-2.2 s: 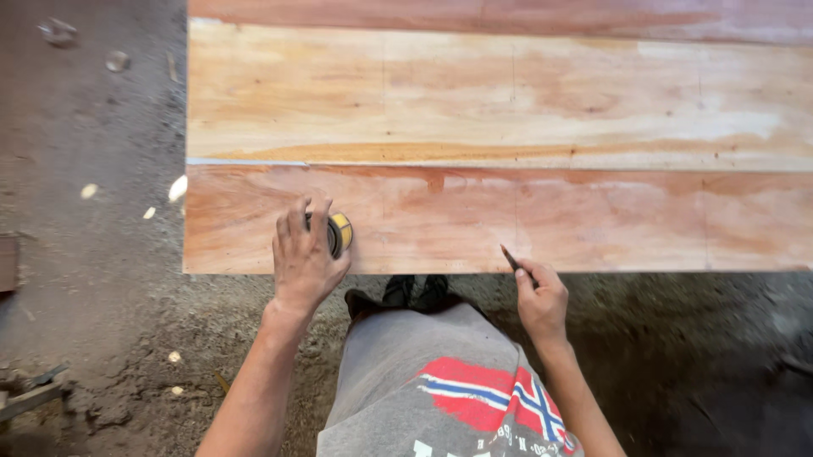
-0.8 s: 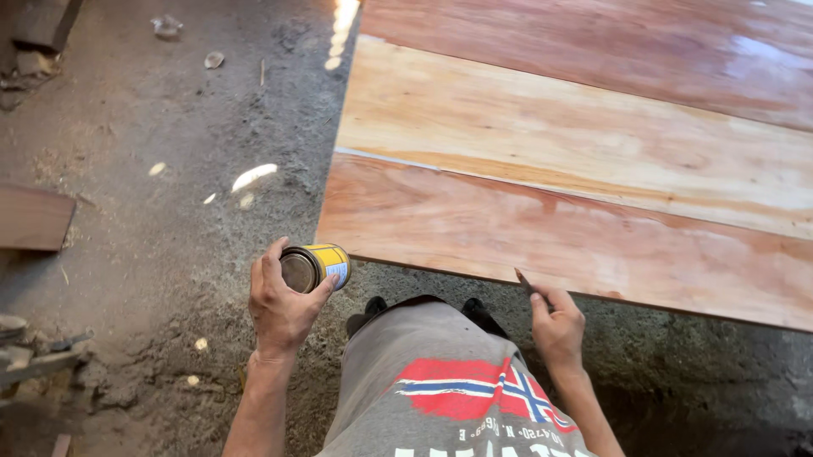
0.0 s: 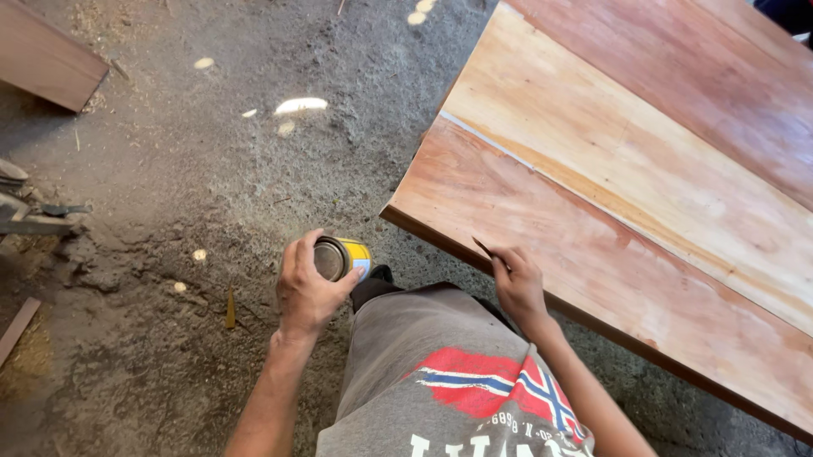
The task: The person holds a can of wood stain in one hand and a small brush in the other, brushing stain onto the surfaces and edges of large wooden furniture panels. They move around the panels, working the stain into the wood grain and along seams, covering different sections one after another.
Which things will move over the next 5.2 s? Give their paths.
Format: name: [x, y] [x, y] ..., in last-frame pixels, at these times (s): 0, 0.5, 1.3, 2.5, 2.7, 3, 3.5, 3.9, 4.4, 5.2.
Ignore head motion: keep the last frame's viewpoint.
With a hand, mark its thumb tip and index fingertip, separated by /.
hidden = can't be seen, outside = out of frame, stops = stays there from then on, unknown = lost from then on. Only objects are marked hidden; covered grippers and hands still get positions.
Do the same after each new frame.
yellow-labeled metal can: [342, 259] [353, 284] [332, 284] [343, 274] [346, 274] [345, 279] [343, 290] [346, 295] [340, 291] [335, 293]
small dark-handled pointed brush: [489, 253] [430, 214] [410, 206] [451, 233] [442, 227] [444, 226] [449, 226] [411, 207] [453, 135] [426, 162]
left hand: [361, 269]/[320, 230] [372, 293]/[333, 257] [352, 293]/[310, 261] [362, 286]/[324, 248] [366, 286]/[329, 247] [364, 292]/[327, 253] [363, 300]/[316, 267] [367, 304]/[315, 272] [358, 299]/[308, 266] [352, 303]/[300, 268]
right hand: [495, 256]/[491, 248] [429, 210]/[422, 203] [416, 208]/[402, 195] [455, 235]/[448, 224] [447, 235]/[437, 220] [450, 231]/[440, 217] [454, 234]/[444, 223] [422, 215]/[411, 206] [460, 141]/[451, 127] [439, 159]/[429, 150]

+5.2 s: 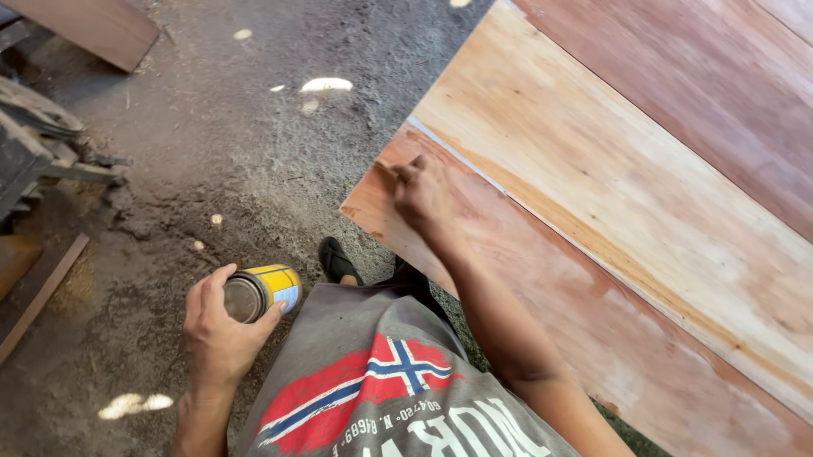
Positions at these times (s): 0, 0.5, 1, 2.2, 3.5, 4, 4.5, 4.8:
yellow-labeled metal can: [262, 293] [265, 275] [286, 268] [193, 200] [206, 185] [230, 192] [291, 199] [313, 186]
small dark-handled pointed brush: [389, 170] [465, 244] [487, 250] [381, 268] [339, 283] [367, 286] [409, 269] [410, 248]
left hand: [280, 305]/[228, 264] [281, 290]/[232, 246] [299, 285]/[256, 236] [208, 212]/[184, 168] [216, 204]/[209, 157] [241, 211]/[234, 162] [299, 217]/[289, 161] [316, 205]/[319, 145]
right hand: [403, 169]/[394, 157] [475, 256]/[469, 242] [494, 261]/[490, 248] [388, 279]/[390, 266] [341, 299]/[344, 287] [371, 302]/[373, 290] [416, 284]/[417, 274] [416, 264]/[417, 255]

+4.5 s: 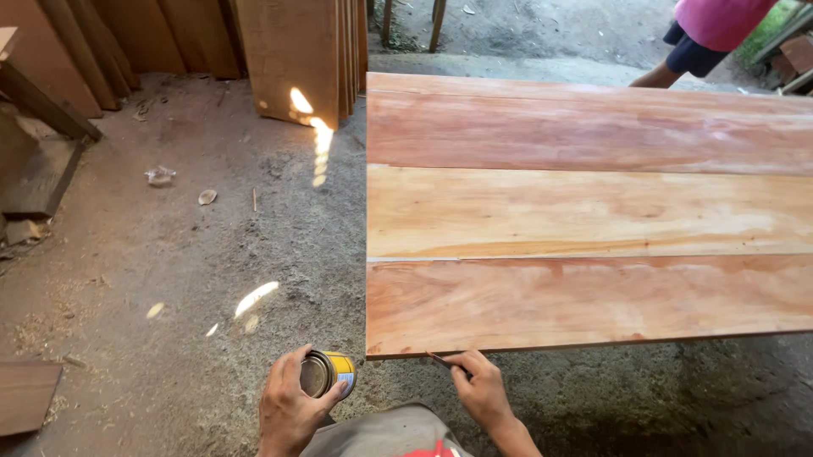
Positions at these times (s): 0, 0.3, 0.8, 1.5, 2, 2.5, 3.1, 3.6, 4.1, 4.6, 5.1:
yellow-labeled metal can: [327, 374] [332, 355] [248, 322] [254, 242] [278, 191] [311, 149] [301, 164] [293, 146] [293, 128] stops
small dark-handled pointed brush: [442, 361] [431, 343] [381, 330] [371, 226] [388, 170] [404, 184] [393, 173] [392, 160] [396, 170] [378, 174] [376, 172]
left hand: [341, 384]/[307, 347] [345, 367]/[317, 322] [257, 332]/[241, 285] [259, 241]/[233, 210] [286, 192]/[267, 160] [310, 163]/[303, 130] [303, 177]/[295, 145] [298, 160]/[287, 126] [292, 142]/[285, 110] stops
right hand: [456, 366]/[450, 359] [445, 350]/[440, 344] [389, 339]/[388, 330] [378, 232]/[377, 228] [390, 175]/[391, 171] [407, 190]/[408, 186] [397, 177]/[399, 174] [394, 165]/[396, 163] [399, 171]/[399, 169] [383, 179]/[383, 172] [380, 180]/[377, 172]

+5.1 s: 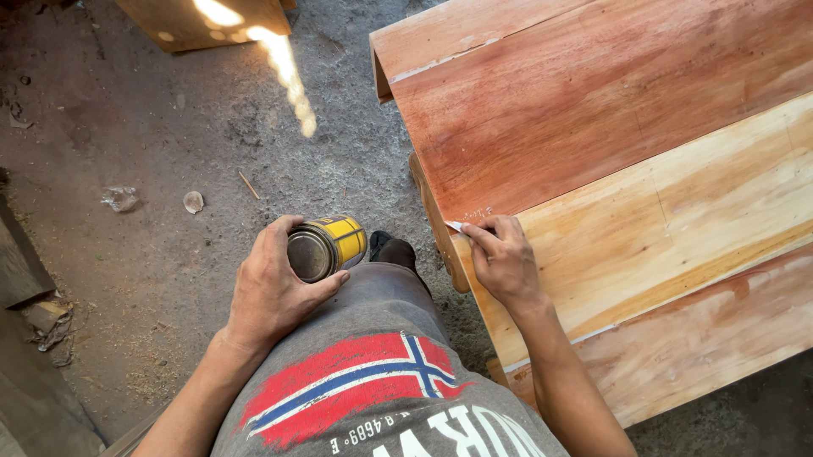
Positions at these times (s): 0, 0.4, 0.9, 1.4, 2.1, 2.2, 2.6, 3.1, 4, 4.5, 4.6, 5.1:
yellow-labeled metal can: [327, 248] [325, 251] [325, 256] [323, 263] [323, 261] [318, 260] [249, 240] [237, 154] [279, 42] [297, 36] stops
small dark-handled pointed brush: [461, 228] [465, 247] [466, 242] [491, 238] [499, 200] [494, 197] [447, 195] [487, 162] [523, 58] [486, 82] [485, 79] [458, 100]
left hand: [341, 276]/[299, 218] [341, 279]/[297, 220] [341, 283]/[297, 225] [339, 291]/[295, 231] [340, 288]/[294, 232] [335, 286]/[287, 231] [265, 257]/[214, 215] [250, 176]/[212, 122] [295, 75]/[251, 6] [310, 68]/outside stops
right hand: [473, 242]/[463, 228] [483, 252]/[472, 241] [479, 255]/[467, 244] [486, 258]/[476, 239] [506, 217]/[502, 201] [500, 211]/[497, 195] [459, 206]/[453, 190] [496, 173]/[495, 153] [540, 72]/[522, 55] [492, 105]/[490, 82] [500, 101]/[496, 77] [466, 116]/[465, 95]

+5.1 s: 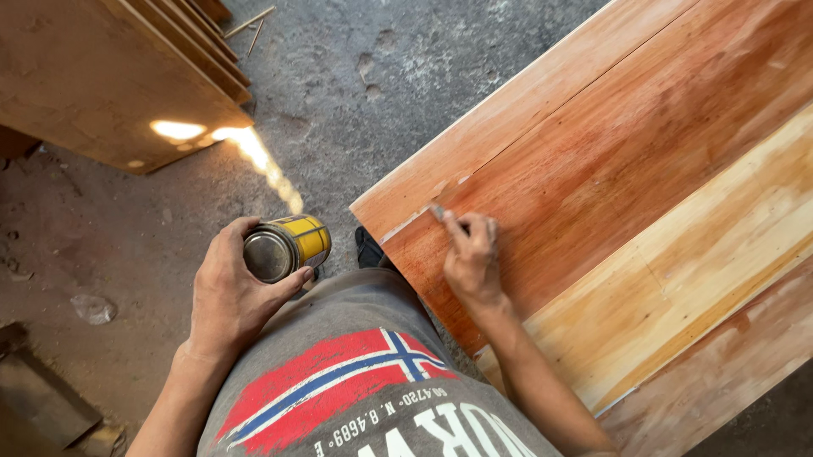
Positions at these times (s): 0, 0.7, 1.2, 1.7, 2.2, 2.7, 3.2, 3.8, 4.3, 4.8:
small dark-handled pointed brush: [442, 216] [450, 208] [444, 217] [442, 215] [471, 188] [442, 215] [435, 216] [448, 212] [469, 191] [410, 234]
right hand: [454, 229]/[448, 210] [457, 224]/[451, 205] [468, 225]/[460, 205] [464, 226]/[453, 213] [490, 203]/[470, 186] [449, 239]/[442, 218] [442, 238]/[431, 215] [443, 235]/[432, 211] [479, 209]/[474, 188] [440, 241]/[421, 222]

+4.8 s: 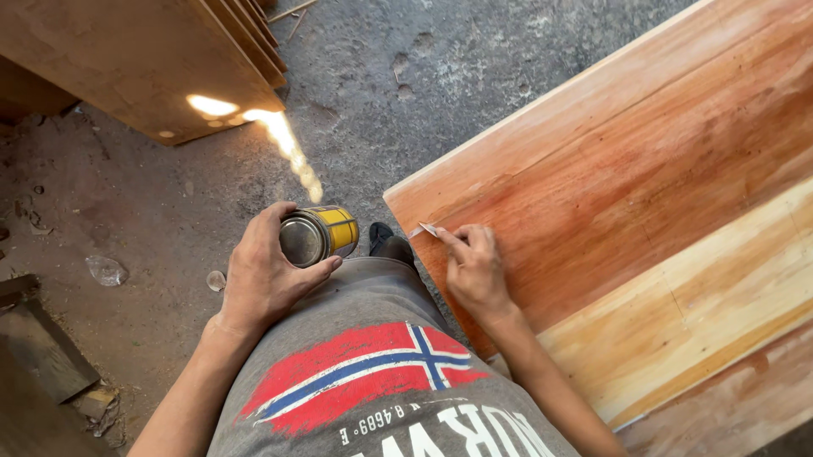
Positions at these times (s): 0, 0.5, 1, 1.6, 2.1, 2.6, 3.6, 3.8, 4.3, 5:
yellow-labeled metal can: [319, 235] [306, 244] [292, 243] [350, 321] outside outside [699, 442] [719, 438] outside outside
small dark-handled pointed brush: [434, 232] [405, 246] [422, 299] [445, 431] outside outside outside outside outside outside
left hand: [333, 261]/[291, 206] [319, 267]/[279, 216] [296, 265]/[278, 209] [344, 341]/[359, 288] outside/[548, 442] outside outside/[717, 417] [718, 455]/[730, 407] outside outside
right hand: [463, 243]/[447, 222] [432, 255]/[415, 236] [424, 317]/[424, 301] [449, 450]/[455, 435] outside outside outside outside outside outside

